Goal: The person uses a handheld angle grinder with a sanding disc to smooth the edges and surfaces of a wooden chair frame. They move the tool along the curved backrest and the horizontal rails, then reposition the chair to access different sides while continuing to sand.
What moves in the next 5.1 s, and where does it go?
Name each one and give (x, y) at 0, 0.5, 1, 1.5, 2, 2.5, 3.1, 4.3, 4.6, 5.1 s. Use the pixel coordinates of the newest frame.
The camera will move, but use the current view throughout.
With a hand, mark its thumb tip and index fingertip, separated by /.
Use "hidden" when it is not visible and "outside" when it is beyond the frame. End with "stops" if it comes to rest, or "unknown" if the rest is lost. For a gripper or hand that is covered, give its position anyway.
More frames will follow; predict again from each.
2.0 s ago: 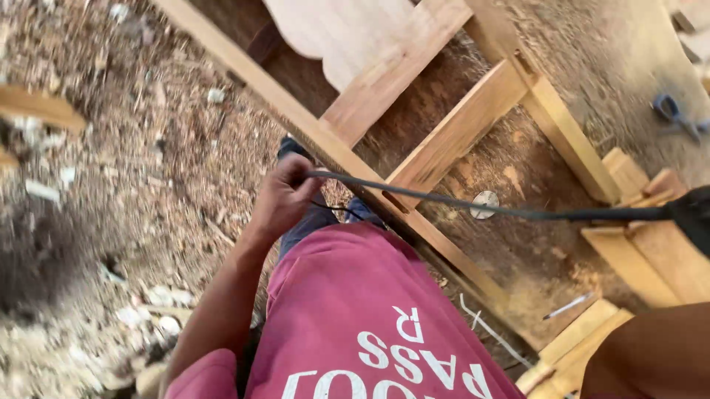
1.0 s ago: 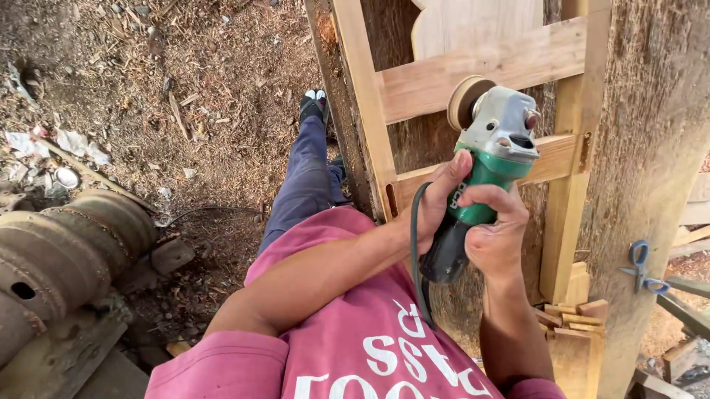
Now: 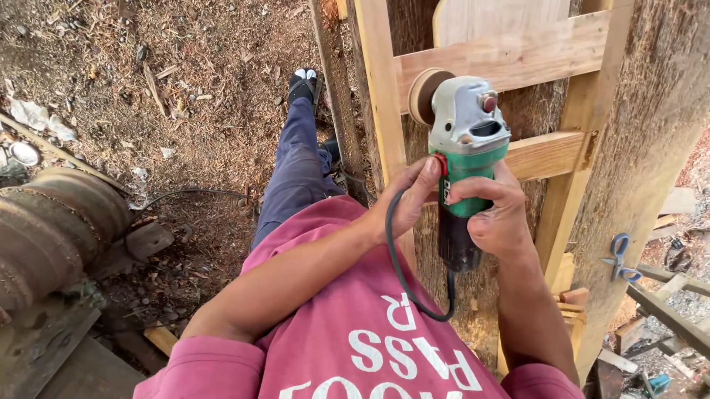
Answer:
green corded angle grinder: (466, 166) (468, 158) (448, 158) (453, 158) (473, 153) (456, 155) (450, 145) (510, 142) (519, 138) (537, 136)
left hand: (443, 163)/(457, 156) (436, 195)/(417, 144) (441, 207)/(413, 142) (442, 202)/(416, 141) (457, 194)/(440, 131) (441, 204)/(422, 141) (437, 195)/(413, 131) (493, 193)/(478, 121) (501, 190)/(489, 119) (512, 191)/(506, 128)
right hand: (457, 193)/(448, 201) (458, 186)/(444, 187) (463, 194)/(426, 189) (466, 193)/(432, 187) (471, 188)/(450, 183) (455, 189)/(430, 186) (454, 181)/(425, 177) (502, 184)/(478, 167) (511, 182)/(488, 164) (525, 181)/(503, 157)

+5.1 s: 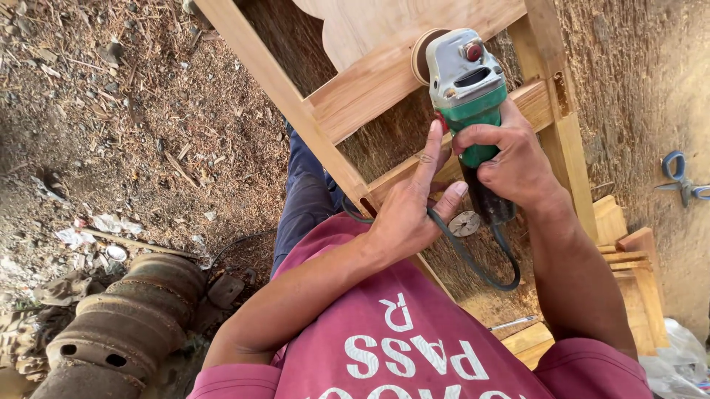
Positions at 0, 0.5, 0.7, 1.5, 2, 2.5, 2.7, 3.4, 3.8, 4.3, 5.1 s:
green corded angle grinder: (472, 119) (499, 102) (512, 90) (534, 51) (522, 54) (501, 70) (489, 79) (475, 107) (420, 167) (400, 161) (377, 156)
left hand: (458, 189)/(433, 125) (456, 198)/(437, 144) (456, 197)/(437, 146) (453, 191)/(438, 140) (450, 188)/(433, 138) (448, 190)/(428, 139) (445, 193)/(422, 137) (435, 189)/(408, 133) (376, 178)/(398, 187) (394, 216)/(350, 162) (383, 214)/(343, 161)
right hand: (488, 161)/(449, 149) (514, 147)/(478, 133) (525, 138)/(490, 122) (545, 94)/(508, 82) (537, 100)/(498, 88) (514, 116)/(479, 105) (502, 125)/(468, 116) (484, 151)/(448, 138) (416, 214)/(404, 208) (425, 194)/(382, 196) (410, 185)/(368, 191)

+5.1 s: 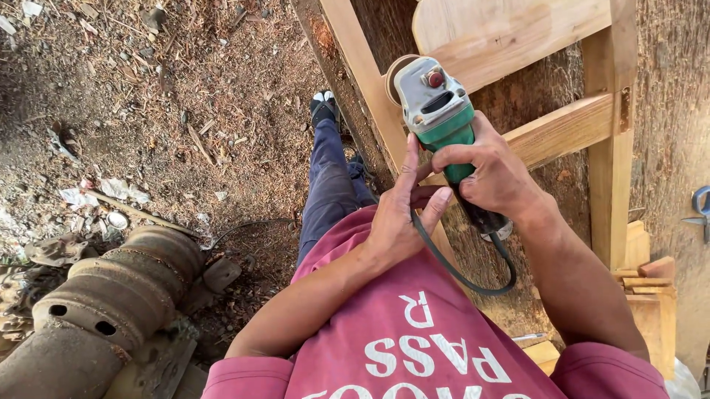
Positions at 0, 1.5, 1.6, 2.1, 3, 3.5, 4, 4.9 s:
green corded angle grinder: (446, 135) (462, 129) (465, 126) (490, 119) (529, 107) (546, 96) (567, 85) (613, 54)
left hand: (446, 192)/(410, 136) (463, 190)/(426, 129) (467, 189)/(431, 128) (488, 181)/(452, 118) (527, 168)/(493, 97) (545, 163)/(515, 86) (562, 159)/(538, 73) (575, 155)/(592, 37)
right hand: (469, 170)/(430, 169) (465, 162)/(439, 161) (469, 160)/(443, 159) (489, 153)/(463, 150) (523, 141)/(497, 134) (545, 143)/(517, 132) (566, 136)/(536, 121) (606, 103)/(577, 86)

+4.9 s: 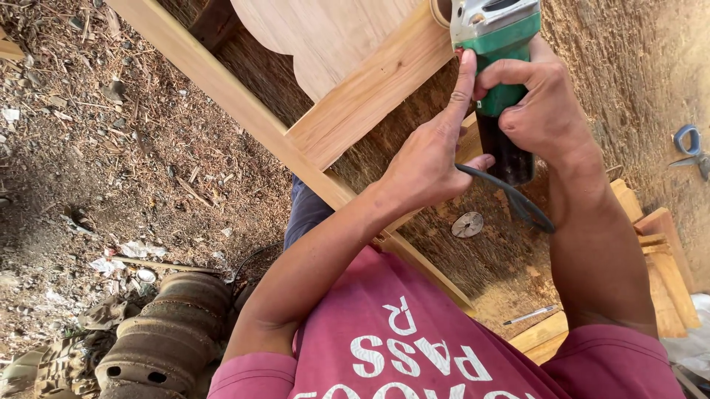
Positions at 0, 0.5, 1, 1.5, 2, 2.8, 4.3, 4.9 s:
green corded angle grinder: (499, 58) (517, 42) (528, 38) (497, 85) (402, 162) (374, 183) (432, 134) (452, 119)
left hand: (493, 164)/(465, 54) (499, 153)/(491, 34) (506, 146)/(512, 24) (499, 201)/(461, 86) (428, 254)/(375, 175) (410, 271)/(351, 200) (450, 231)/(398, 143) (466, 223)/(417, 129)
right hand: (514, 103)/(476, 95) (530, 85)/(491, 71) (539, 75)/(508, 60) (501, 128)/(477, 123) (430, 192)/(392, 199) (419, 209)/(368, 223) (458, 167)/(420, 174) (474, 153)/(440, 156)

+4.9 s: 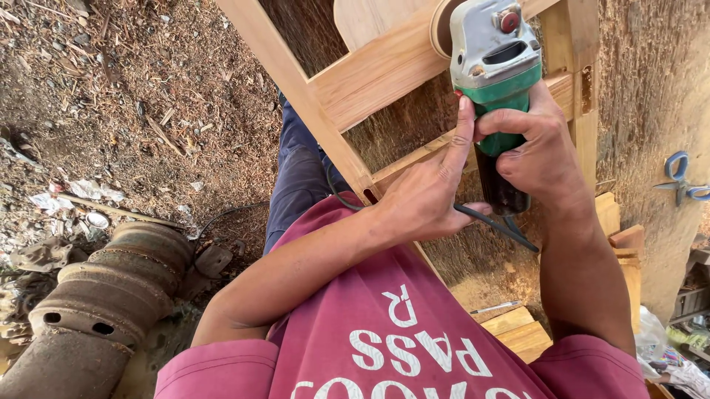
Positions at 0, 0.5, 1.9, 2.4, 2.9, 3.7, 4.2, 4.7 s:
green corded angle grinder: (498, 98) (517, 86) (587, 51) (602, 45) (607, 31) (596, 27) (597, 74) (584, 126)
left hand: (487, 211)/(463, 101) (498, 203)/(481, 89) (529, 178)/(568, 39) (537, 174)/(588, 32) (534, 165)/(591, 25) (549, 161)/(577, 19) (545, 202)/(574, 78) (540, 243)/(561, 132)
right hand: (507, 140)/(474, 136) (518, 127)/(491, 122) (581, 102)/(550, 86) (595, 94)/(569, 72) (594, 82)/(572, 58) (588, 74)/(560, 53) (571, 120)/(559, 99) (572, 174)/(550, 146)

